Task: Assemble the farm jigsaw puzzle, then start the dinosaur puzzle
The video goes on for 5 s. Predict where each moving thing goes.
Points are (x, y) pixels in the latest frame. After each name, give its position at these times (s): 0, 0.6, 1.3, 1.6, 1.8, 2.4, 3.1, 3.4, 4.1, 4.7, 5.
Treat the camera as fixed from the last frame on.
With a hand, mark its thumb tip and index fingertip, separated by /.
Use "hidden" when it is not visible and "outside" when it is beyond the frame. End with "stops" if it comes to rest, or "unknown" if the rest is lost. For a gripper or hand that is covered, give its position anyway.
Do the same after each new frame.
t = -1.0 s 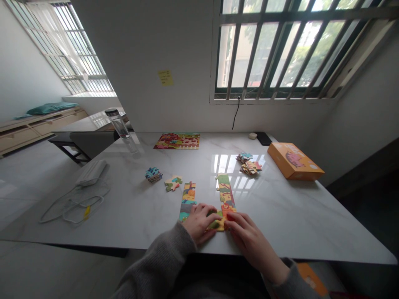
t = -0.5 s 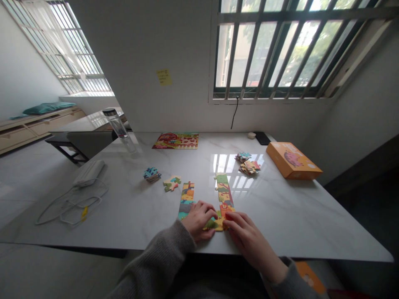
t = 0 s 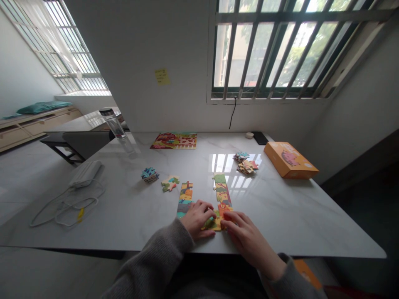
beige, green and teal puzzle piece: (170, 184) (170, 184) (170, 184) (170, 182) (169, 183) (200, 182) (206, 187) (206, 187) (206, 189) (204, 192) (202, 195)
left hand: (214, 233)/(215, 219) (214, 230)/(217, 218) (197, 212)/(200, 206) (168, 190)/(168, 184) (166, 189)/(166, 183) (195, 190)/(196, 184) (204, 196)/(203, 187) (201, 194)/(203, 186) (197, 187)/(199, 186) (199, 188)/(201, 181) (198, 187)/(198, 179)
right hand: (230, 229)/(220, 225) (230, 229)/(221, 226) (230, 230)/(220, 225) (230, 230)/(220, 223) (230, 230)/(220, 223) (231, 224)/(222, 216) (212, 187)/(209, 178) (212, 187)/(209, 177) (211, 190)/(211, 182) (210, 191)/(206, 184) (208, 199)/(202, 184)

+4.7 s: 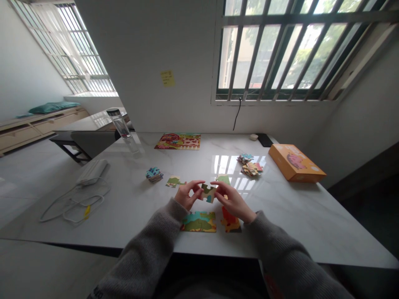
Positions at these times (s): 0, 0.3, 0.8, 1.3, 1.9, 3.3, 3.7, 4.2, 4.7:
beige, green and teal puzzle piece: (208, 193) (206, 196) (210, 191) (206, 198) (201, 191) (204, 188) (236, 192) (246, 191) (247, 191)
left hand: (203, 189)/(205, 182) (202, 188)/(201, 179) (203, 190)/(203, 181) (203, 190)/(206, 187) (199, 185)/(199, 182) (175, 187)/(178, 184) (175, 185)/(177, 185) (173, 187)/(171, 181) (169, 180)/(170, 177)
right hand: (214, 192)/(210, 186) (211, 201)/(205, 185) (214, 190)/(216, 187) (212, 195)/(211, 188) (211, 199)/(209, 189) (213, 193)/(207, 187) (246, 194)/(240, 189) (249, 194)/(241, 188) (228, 191)/(220, 188)

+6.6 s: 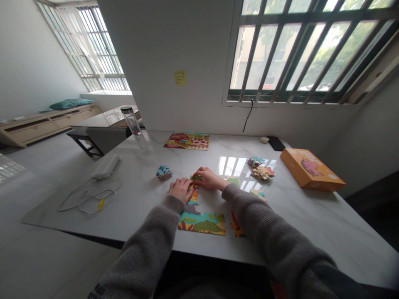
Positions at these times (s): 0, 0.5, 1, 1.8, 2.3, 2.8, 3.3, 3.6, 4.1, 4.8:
L-shaped assembled puzzle section: (193, 216) (193, 216) (193, 216) (191, 207) (193, 207) stops
straight assembled puzzle strip: (235, 223) (235, 223) (238, 203) (239, 197) (240, 196) (243, 199) stops
yellow and olive puzzle piece: hidden hidden hidden hidden hidden hidden hidden hidden (258, 173) (234, 176)
left hand: (193, 189)/(192, 183) (187, 185)/(191, 182) (192, 232)/(195, 200) (191, 220)/(194, 194) (188, 204)/(190, 192) (186, 199)/(189, 193) (186, 199)/(188, 195) (185, 199)/(188, 194) (185, 199)/(188, 194) (206, 186)/(208, 181)
right hand: (194, 183)/(193, 178) (203, 187)/(198, 182) (235, 229)/(227, 207) (236, 228)/(231, 205) (240, 218)/(234, 199) (267, 172)/(265, 170) (260, 176)/(263, 174) (260, 177)/(261, 172) (261, 176)/(259, 172) (240, 172)/(240, 175)

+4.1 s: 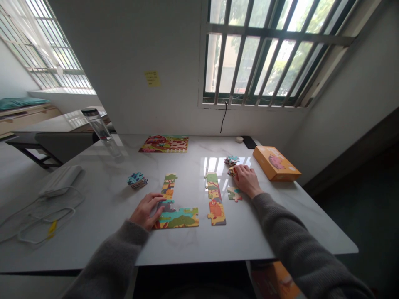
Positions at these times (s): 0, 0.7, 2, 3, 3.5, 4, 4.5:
yellow and olive puzzle piece: (234, 171) (211, 177) hidden hidden hidden hidden (193, 187)
red and orange puzzle piece: hidden hidden (200, 186) (196, 184) (192, 188) (190, 186) (199, 182)
blue and cream puzzle piece: hidden (240, 171) (240, 171) (214, 175) (200, 185) (196, 186) (206, 183)
left hand: (162, 206)/(166, 201) (182, 189)/(185, 184) (198, 187)/(193, 184) (195, 184)/(191, 180) (197, 185)/(194, 182) (198, 189)/(193, 185) (196, 186)/(195, 183)
right hand: (236, 174)/(234, 170) (216, 173)/(216, 175) (212, 183)/(205, 178) (219, 180)/(220, 172) (207, 194)/(201, 183) (204, 194)/(200, 185) (207, 183)/(210, 184)

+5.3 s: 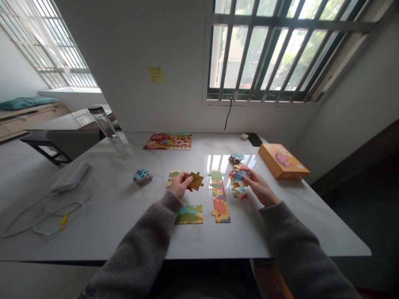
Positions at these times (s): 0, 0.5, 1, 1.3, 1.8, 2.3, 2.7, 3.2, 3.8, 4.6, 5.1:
L-shaped assembled puzzle section: (182, 211) (182, 211) (182, 211) (182, 211) (182, 211) (182, 211) (182, 211) (182, 211) (166, 210) (165, 210) (157, 211)
green treetop puzzle piece: (174, 174) (174, 174) (174, 174) (174, 174) (174, 174) (174, 174) (174, 174) (174, 174) (174, 175) (173, 175) (165, 175)
yellow and olive puzzle piece: (196, 181) (198, 183) (200, 186) (200, 188) (207, 208) (209, 212) (208, 212) (209, 213) (208, 214) (207, 214) (200, 213)
red and orange puzzle piece: (236, 177) (240, 190) hidden hidden hidden hidden hidden hidden hidden hidden hidden
blue and cream puzzle piece: (241, 175) (244, 187) stops
right hand: (240, 175)/(238, 171) (244, 185)/(243, 179) (206, 193)/(201, 181) (204, 195)/(199, 187) (212, 215)/(205, 209) (215, 221)/(207, 215) (214, 222)/(206, 215) (220, 221)/(214, 212) (221, 221)/(217, 214) (211, 223)/(204, 212) (217, 222)/(212, 216)

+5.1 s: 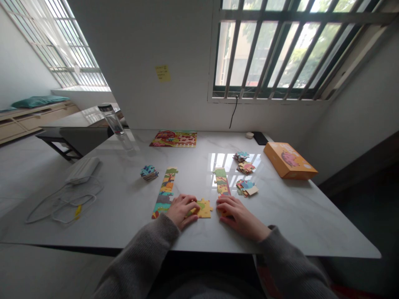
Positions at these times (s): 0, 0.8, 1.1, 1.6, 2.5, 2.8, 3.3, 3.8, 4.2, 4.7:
L-shaped assembled puzzle section: (163, 205) (172, 206) (174, 205) (178, 204) stops
blue and cream puzzle piece: (249, 188) (249, 188) (249, 188) (249, 188) (249, 188) (249, 188) (249, 187) (223, 191) (202, 191) (206, 182)
left hand: (197, 215)/(198, 210) (180, 215)/(177, 195) (184, 215)/(179, 194) (185, 216)/(182, 196) (181, 217)/(181, 201) (179, 210)/(179, 196) (179, 209)/(178, 194) (186, 199)/(188, 192) (204, 184)/(203, 181) (203, 181)/(197, 177)
right hand: (221, 218)/(217, 212) (217, 217)/(214, 198) (220, 214)/(217, 196) (223, 213)/(219, 196) (223, 220)/(217, 212) (238, 202)/(234, 194) (251, 191)/(254, 190) (230, 200)/(229, 187) (209, 197)/(204, 186) (213, 183)/(211, 175)

